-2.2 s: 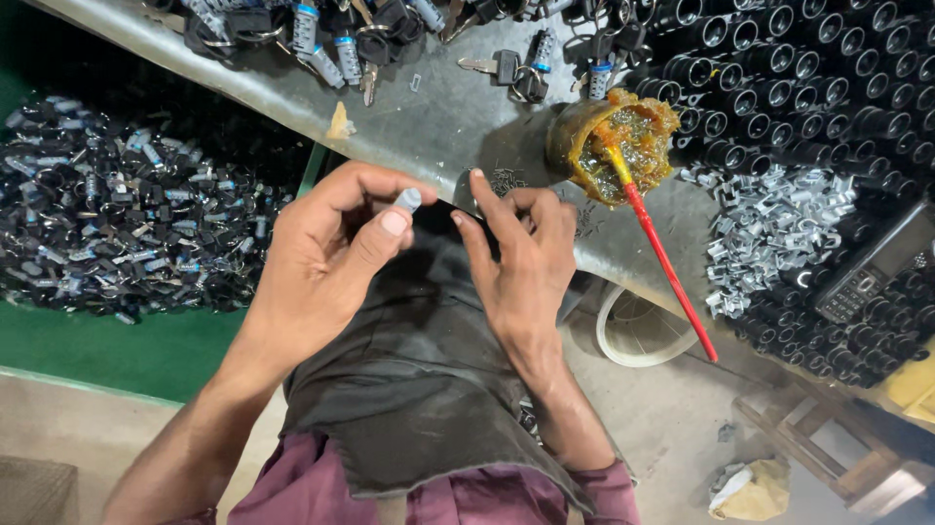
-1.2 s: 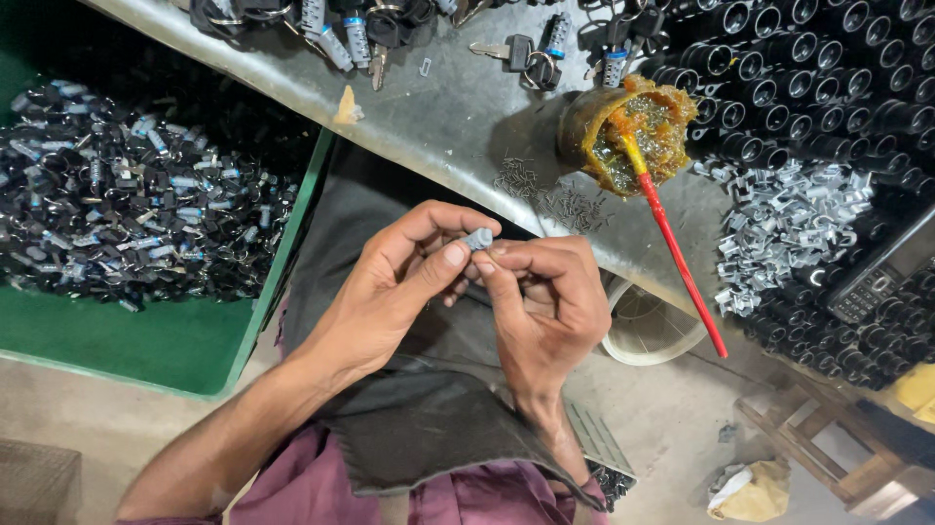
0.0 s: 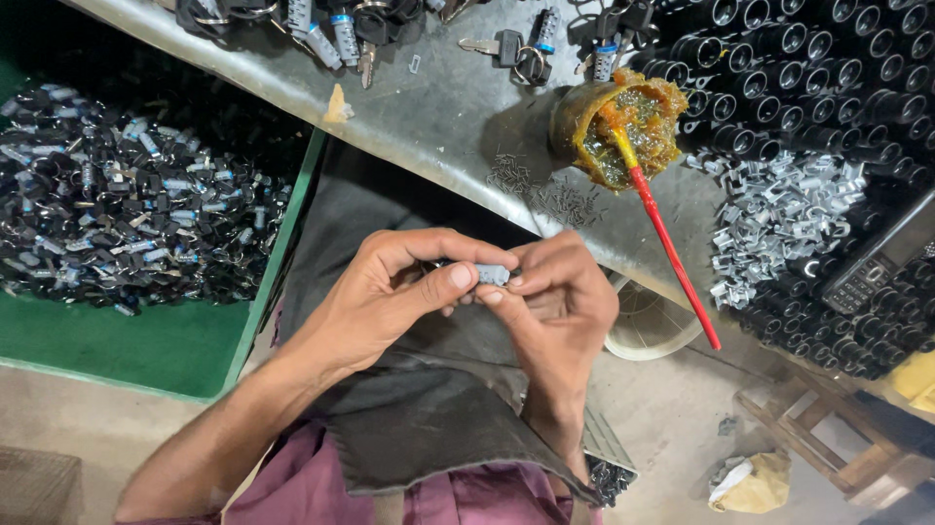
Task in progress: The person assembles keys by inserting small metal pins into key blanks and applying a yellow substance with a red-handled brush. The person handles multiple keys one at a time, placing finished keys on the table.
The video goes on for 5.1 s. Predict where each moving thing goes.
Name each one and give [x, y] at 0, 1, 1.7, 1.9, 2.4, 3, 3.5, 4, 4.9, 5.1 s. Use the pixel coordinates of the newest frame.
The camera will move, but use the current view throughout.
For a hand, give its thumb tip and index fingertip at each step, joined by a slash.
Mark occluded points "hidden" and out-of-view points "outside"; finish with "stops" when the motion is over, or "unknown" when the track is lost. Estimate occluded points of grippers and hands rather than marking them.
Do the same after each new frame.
red-handled brush: [668, 236] [672, 240] [775, 246] [693, 238] [693, 238] [693, 238] [693, 238] [715, 240] [783, 252] [787, 262]
lock cylinder with keys: [489, 274] [513, 241] [556, 176] hidden hidden hidden hidden hidden hidden hidden
lock cylinder with keys: [542, 39] [542, 39] [542, 39] [542, 39] [513, 128] [483, 222] [501, 256] [552, 226] [565, 173] [565, 176]
left hand: [471, 273]/[501, 260] [483, 261]/[507, 239] [538, 152]/[574, 144] [294, 227]/[285, 200] [528, 40]/[524, 18] [474, 231]/[503, 218] [482, 261]/[509, 256] [519, 244]/[531, 212] [524, 174]/[551, 171] [515, 183]/[541, 182]
right hand: [483, 285]/[518, 282] [679, 265]/[693, 235] [754, 242]/[744, 226] [573, 264]/[575, 234] [465, 207]/[472, 185] [516, 264]/[536, 262] [508, 274]/[545, 253] [749, 296]/[743, 268] [795, 260]/[789, 251] [811, 278]/[798, 267]

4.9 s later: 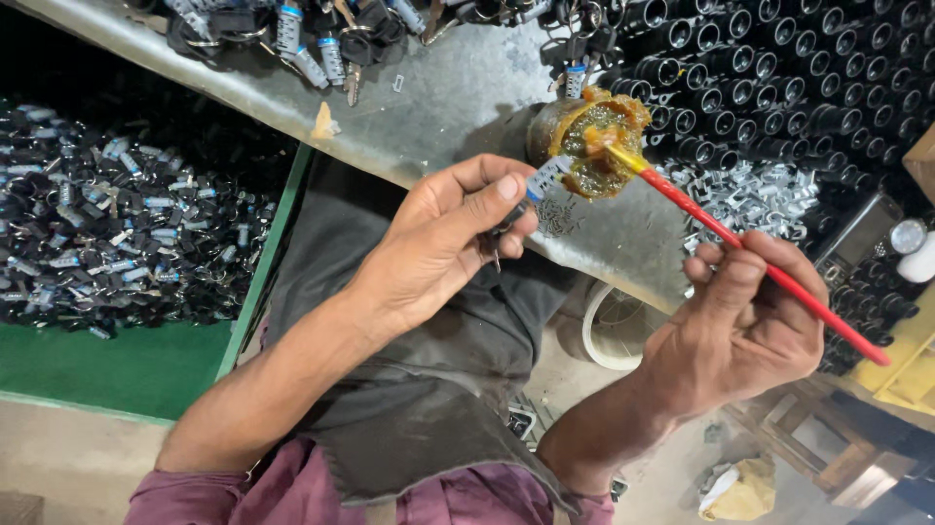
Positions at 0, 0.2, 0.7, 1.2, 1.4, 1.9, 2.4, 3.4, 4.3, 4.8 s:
red-handled brush: [742, 249] [747, 259] [733, 249] [668, 239] [668, 239] [668, 239] [668, 239] [731, 257] [665, 236] [665, 236]
lock cylinder with keys: [542, 182] [542, 186] [347, 280] hidden hidden hidden hidden hidden hidden hidden
lock cylinder with keys: hidden hidden hidden hidden [495, 54] [409, 197] [461, 242] [540, 165] hidden hidden
lock cylinder with keys: hidden hidden [462, 12] [462, 12] [462, 12] [462, 12] [462, 12] [462, 12] [412, 49] [387, 69]
left hand: [504, 184]/[529, 181] [496, 192]/[520, 191] [427, 251]/[432, 224] [522, 30]/[532, 4] [494, 55]/[492, 18] [396, 191]/[442, 200] [445, 251]/[474, 242] [500, 176]/[520, 174] [439, 36]/outside [375, 59]/[418, 102]
right hand: [754, 258]/[749, 250] [770, 274]/[759, 265] [737, 252]/[721, 234] [481, 248]/[489, 211] [470, 197]/[479, 159] [452, 229]/[462, 212] [468, 263]/[487, 253] [731, 245]/[721, 233] [470, 226]/[481, 189] [446, 216]/[441, 181]

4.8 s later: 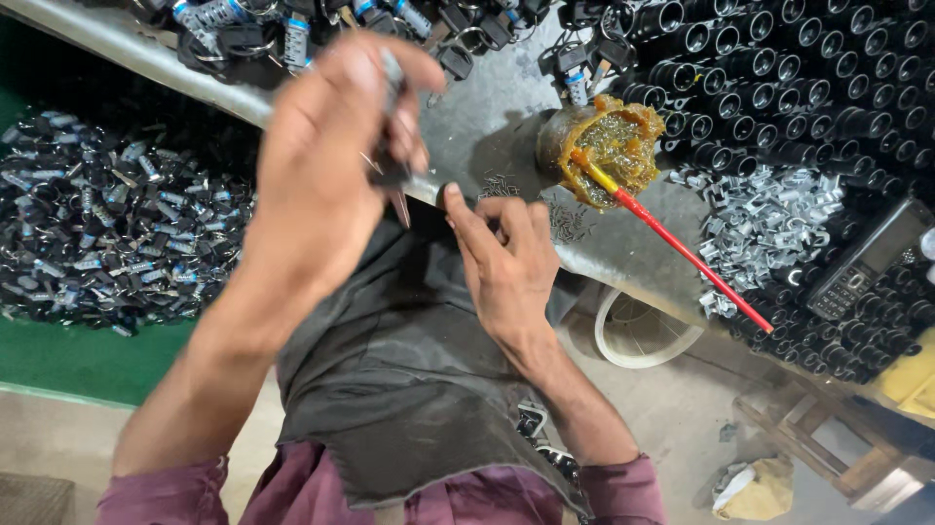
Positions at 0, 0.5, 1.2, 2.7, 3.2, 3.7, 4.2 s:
red-handled brush: [678, 246] [678, 246] [678, 246] [718, 255] [665, 254] stops
lock cylinder with keys: [390, 90] [486, 271] [529, 327] [522, 202] hidden hidden hidden
left hand: [380, 77]/[424, 118] [475, 282]/[496, 261] [513, 334]/[537, 316] [476, 206]/[505, 205] [206, 234]/[197, 215] outside [491, 80]/[497, 42]
right hand: [455, 224]/[450, 190] [513, 286]/[532, 281] [527, 337]/[556, 319] [716, 270]/[709, 245] [480, 209]/[490, 168] [453, 227]/[461, 184] [492, 279]/[512, 280]

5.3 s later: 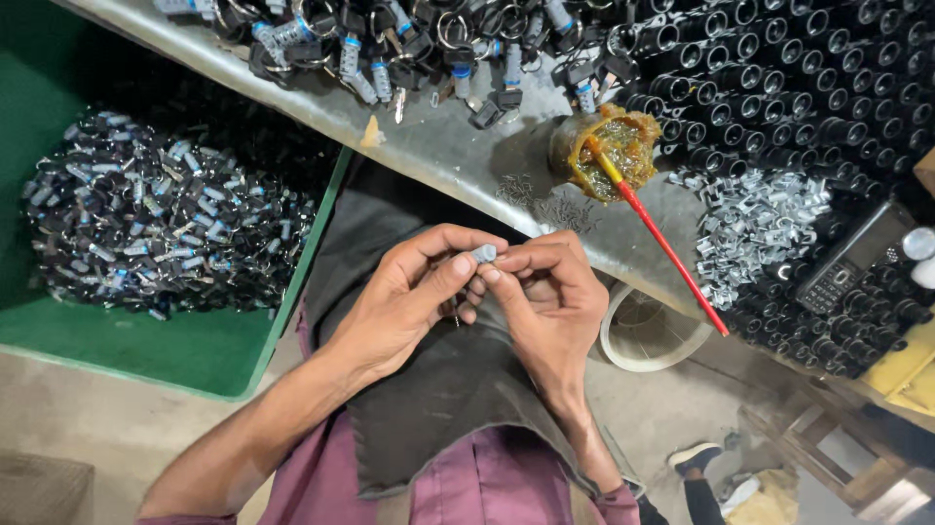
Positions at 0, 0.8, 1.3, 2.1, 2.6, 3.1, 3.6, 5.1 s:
red-handled brush: [662, 242] [738, 250] [687, 234] [687, 234] [687, 234] [687, 234] [687, 234] [712, 246]
lock cylinder with keys: [482, 255] [555, 168] [341, 272] hidden hidden hidden hidden hidden
lock cylinder with keys: [511, 70] [511, 70] [511, 70] [481, 100] [493, 240] [503, 249] [508, 252] hidden
left hand: [466, 263]/[491, 253] [523, 174]/[541, 172] [369, 258]/[366, 244] [510, 100]/[499, 75] [484, 249]/[502, 233] [492, 253]/[521, 245] [491, 259]/[520, 249] [392, 262]/[397, 236]
right hand: [489, 271]/[506, 261] [747, 242]/[743, 229] [585, 259]/[573, 241] [487, 220]/[483, 206] [507, 262]/[528, 260] [510, 266]/[531, 262] [514, 265]/[537, 265] [689, 242]/[667, 232]

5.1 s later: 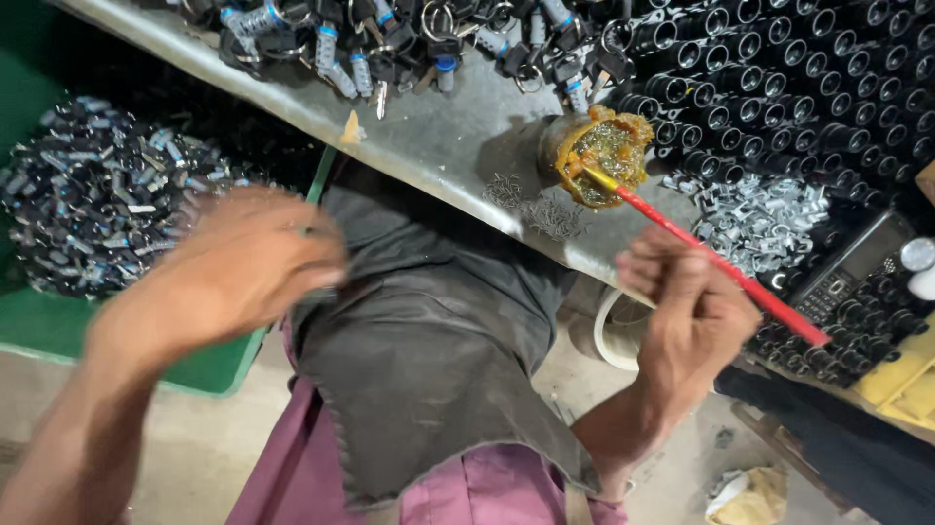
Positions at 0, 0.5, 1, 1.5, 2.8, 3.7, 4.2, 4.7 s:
red-handled brush: [706, 257] [651, 246] [651, 246] [651, 246] [727, 256] [670, 240] stops
lock cylinder with keys: [494, 42] [473, 142] [456, 223] [448, 220] [547, 178] [482, 207] hidden hidden
left hand: [370, 266]/[376, 238] [502, 53]/[512, 33] [450, 233]/[473, 217] [442, 235]/[452, 211] [521, 185]/[539, 179] [446, 215]/[483, 195] [410, 145]/[424, 120] unknown
right hand: [681, 251]/[660, 240] [478, 237]/[490, 205] [487, 241]/[498, 234] [493, 242]/[509, 236] [703, 239]/[708, 225] [627, 239]/[615, 224] [477, 234]/[489, 199] [497, 243]/[500, 231]

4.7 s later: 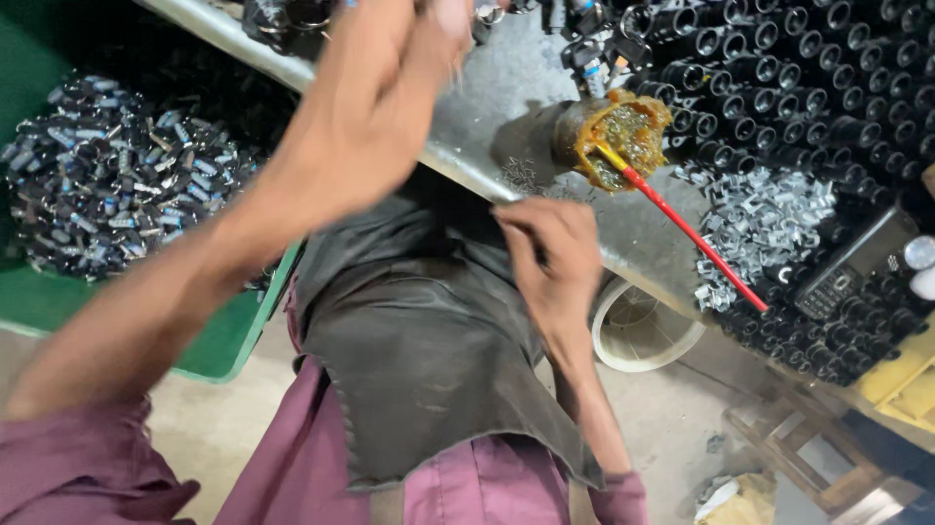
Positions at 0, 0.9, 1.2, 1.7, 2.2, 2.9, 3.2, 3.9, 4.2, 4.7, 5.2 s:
lock cylinder with keys: hidden [414, 258] hidden hidden hidden hidden hidden [445, 264] [494, 238] [434, 245] [476, 268]
right hand: [509, 226]/[513, 214] [492, 236]/[478, 214] [477, 257]/[452, 212] [476, 154]/[496, 120] [476, 155]/[489, 122] [438, 121]/[456, 86] [444, 168]/[456, 150] [545, 250]/[553, 256] [544, 254]/[549, 268] [528, 286]/[539, 284] [483, 287]/[499, 279]

